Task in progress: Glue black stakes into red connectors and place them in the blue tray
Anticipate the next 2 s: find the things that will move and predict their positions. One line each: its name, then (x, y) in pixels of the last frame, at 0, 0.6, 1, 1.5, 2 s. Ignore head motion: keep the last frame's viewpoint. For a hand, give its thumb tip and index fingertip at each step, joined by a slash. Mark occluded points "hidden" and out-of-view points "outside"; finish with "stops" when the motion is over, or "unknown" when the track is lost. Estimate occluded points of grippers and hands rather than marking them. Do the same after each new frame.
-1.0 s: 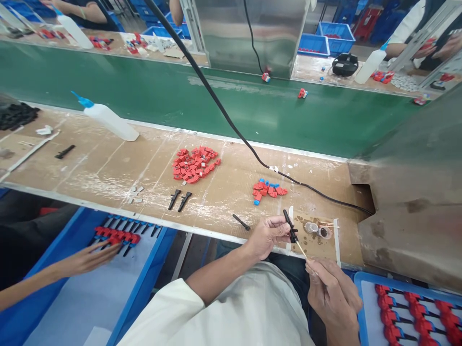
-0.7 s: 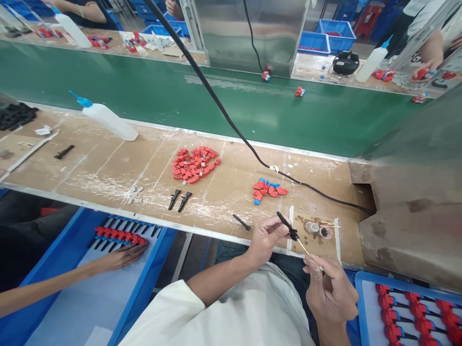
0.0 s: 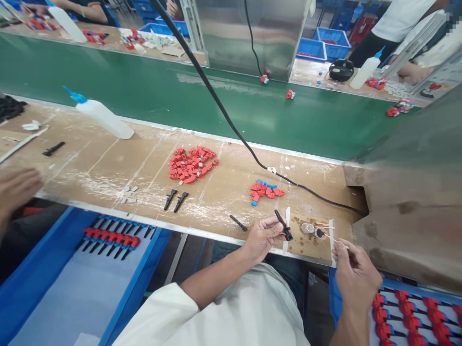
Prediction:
black plastic stake: (284, 225) (270, 225) (257, 219) (232, 216) (236, 213)
red connector with blue cap: (270, 192) (270, 192) (270, 192) (266, 190) (270, 203)
left hand: (286, 226)/(285, 225) (272, 224)/(272, 223) (257, 219)/(257, 217) (230, 214)/(232, 214) (235, 209)/(236, 210)
right hand: (339, 243)/(336, 241) (342, 239)/(338, 238) (339, 235)/(347, 232) (271, 199)/(270, 194) (271, 210)/(273, 204)

